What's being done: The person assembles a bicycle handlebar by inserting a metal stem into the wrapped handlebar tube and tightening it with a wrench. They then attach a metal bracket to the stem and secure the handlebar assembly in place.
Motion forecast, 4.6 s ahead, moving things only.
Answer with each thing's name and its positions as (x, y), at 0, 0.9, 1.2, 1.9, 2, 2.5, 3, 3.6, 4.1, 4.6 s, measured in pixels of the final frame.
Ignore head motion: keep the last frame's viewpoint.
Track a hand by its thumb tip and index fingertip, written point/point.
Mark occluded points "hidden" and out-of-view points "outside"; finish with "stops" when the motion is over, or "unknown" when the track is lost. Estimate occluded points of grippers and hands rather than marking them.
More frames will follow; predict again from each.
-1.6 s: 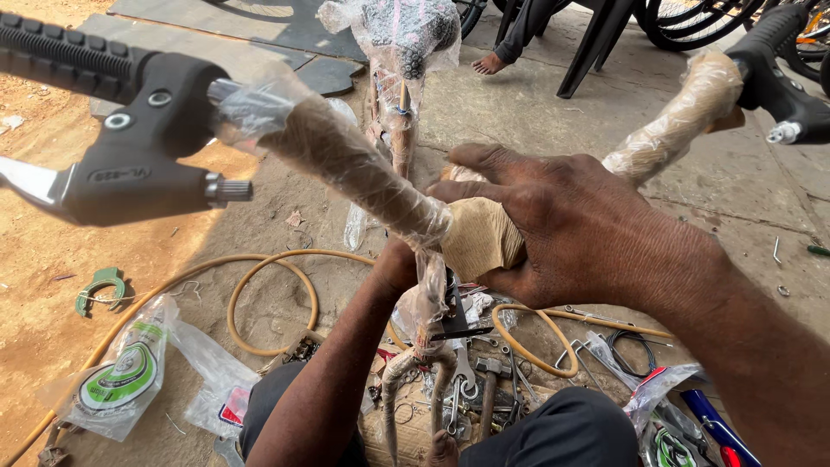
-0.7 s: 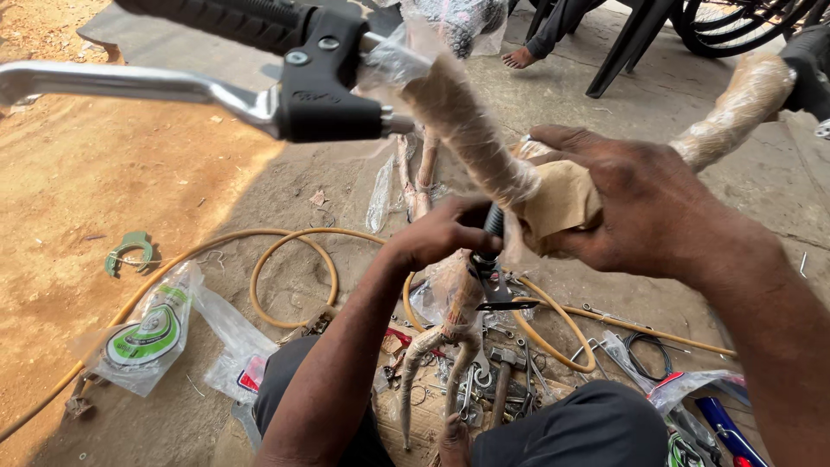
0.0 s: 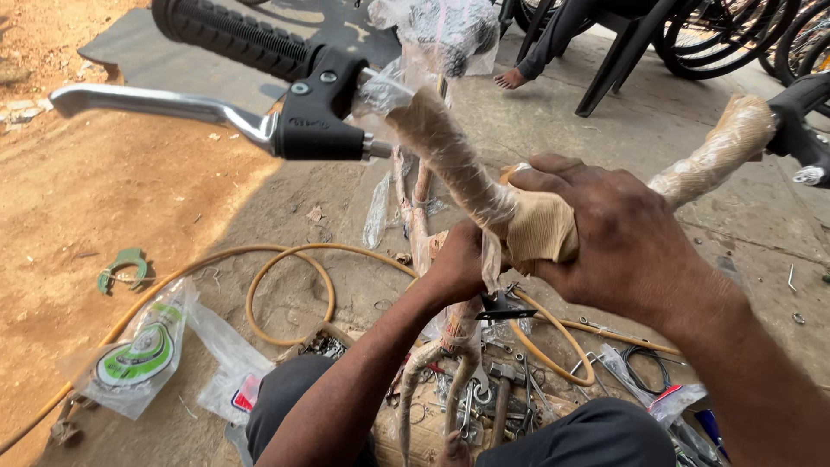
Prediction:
wrapped handlebar with black grips and brake levers: (534, 226) (497, 254) (499, 274) (533, 269) (528, 269) (511, 269) (497, 262) (491, 261) (501, 247) (528, 221)
wrapped bicycle frame with fork and saddle: (428, 253) (434, 207) (433, 215) (430, 253) (431, 254) (429, 240) (431, 217) (427, 214) (433, 206) (450, 273)
left hand: (523, 258)/(514, 229) (469, 271)/(470, 259) (469, 282)/(471, 272) (485, 282)/(485, 277) (484, 281)/(484, 274) (475, 277)/(475, 268) (468, 277)/(472, 265) (462, 282)/(461, 269) (469, 285)/(470, 254) (487, 253)/(492, 239)
right hand: (519, 263)/(536, 171) (530, 175)/(520, 158) (512, 176)/(506, 159) (510, 153)/(514, 140) (506, 147)/(503, 138) (519, 173)/(511, 160) (516, 158)/(512, 140) (512, 169)/(512, 152) (523, 158)/(518, 145) (431, 358)/(442, 343)

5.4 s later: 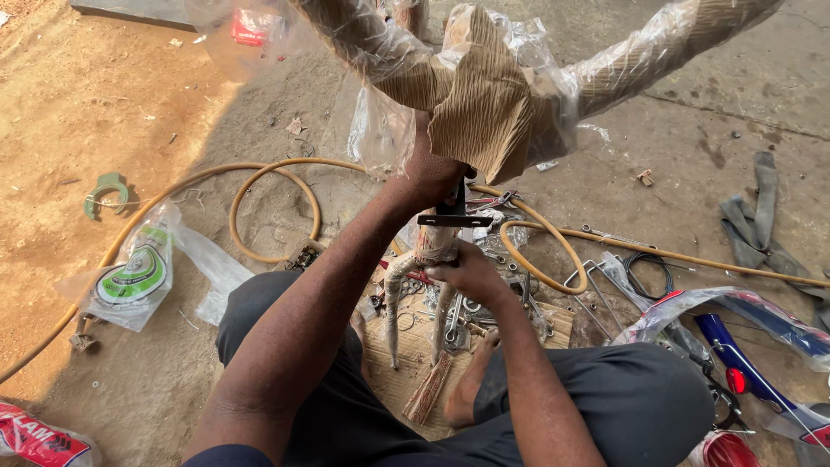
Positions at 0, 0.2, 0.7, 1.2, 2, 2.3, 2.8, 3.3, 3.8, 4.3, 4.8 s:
wrapped handlebar with black grips and brake levers: (486, 101) (482, 92) (447, 94) (448, 143) (396, 130) (380, 141) (405, 153) (472, 144) (515, 153) (522, 143) (403, 115)
wrapped bicycle frame with fork and saddle: (434, 208) (434, 225) (425, 234) (411, 264) (438, 262) (439, 267) (426, 267) (413, 267) (412, 260) (414, 265) (421, 259)
hammer with wooden handle: (502, 297) (502, 297) (502, 297) (502, 297) (489, 303) (488, 289) (477, 286) (477, 286) (477, 286) (477, 286) (479, 317)
left hand: (479, 140)/(461, 110) (477, 146)/(467, 119) (443, 154)/(445, 145) (431, 179)/(434, 166) (421, 171)/(424, 157) (411, 169)/(414, 156) (416, 181)/(420, 167) (440, 187)/(443, 171) (449, 186)/(452, 170) (449, 179)/(451, 163) (433, 172)/(435, 155)
right hand: (428, 276)/(427, 256) (488, 221)/(487, 209) (488, 266)/(488, 263) (432, 279)/(440, 257) (474, 307)/(498, 300) (469, 295)/(482, 292) (522, 308)/(538, 296) (506, 290)/(520, 297) (437, 250)/(444, 247) (494, 228)/(514, 220) (466, 301)/(491, 294)

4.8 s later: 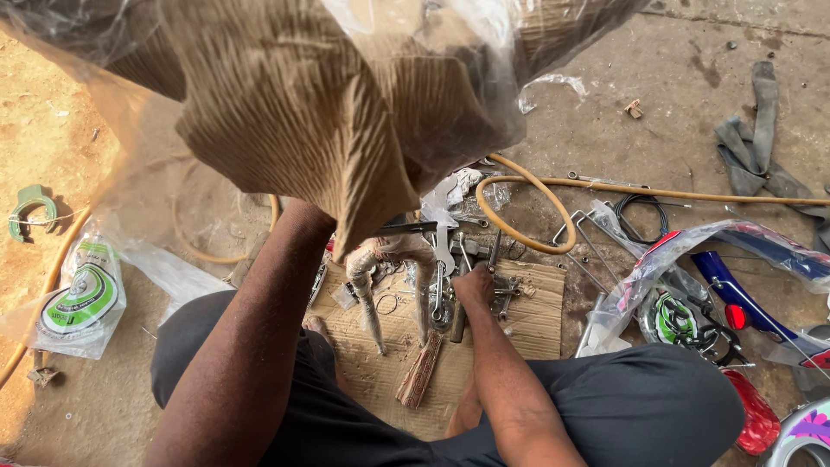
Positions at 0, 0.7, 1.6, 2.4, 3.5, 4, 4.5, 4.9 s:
wrapped handlebar with black grips and brake levers: (337, 78) (364, 97) (311, 176) (362, 172) (371, 130) (451, 70) (317, 39) (329, 164)
wrapped bicycle frame with fork and saddle: (386, 246) (376, 262) hidden hidden (364, 309) (387, 244) (385, 218) (339, 30)
pair of steel wrenches: hidden hidden hidden hidden hidden (447, 242) (581, 168) (497, 176)
hammer with wooden handle: (462, 298) (473, 207) hidden hidden hidden hidden hidden hidden
left hand: (384, 144)/(386, 122) (392, 148)/(395, 127) (338, 209)/(329, 171) (351, 193)/(339, 152) (365, 192)/(343, 143) (415, 161)/(390, 107) (385, 135)/(387, 127) (378, 171)/(377, 157)
right hand: (449, 275)/(476, 262) (509, 234)/(509, 232) (432, 202)/(443, 193) (421, 206)/(436, 193) (416, 210)/(436, 195) (430, 239)/(444, 234) (592, 221)/(597, 225) (497, 201)/(503, 208)

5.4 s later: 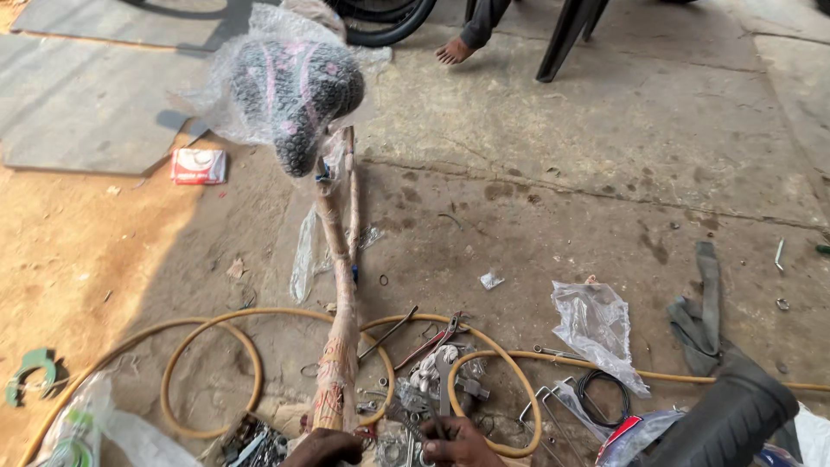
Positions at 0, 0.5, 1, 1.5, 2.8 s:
wrapped handlebar with black grips and brake levers: (713, 422) outside outside outside outside
wrapped bicycle frame with fork and saddle: (344, 305) (355, 269) (370, 230) (419, 225) (336, 212)
pair of steel wrenches: (425, 428) (499, 364) (616, 449) (733, 368) (503, 48)
left hand: (362, 457)/(374, 434) outside outside/(530, 431) (686, 447)/(599, 458) (502, 350)/(491, 354)
right hand: (415, 440)/(410, 426) (491, 411)/(476, 394) outside (753, 433)/(725, 426) (549, 55)/(539, 69)

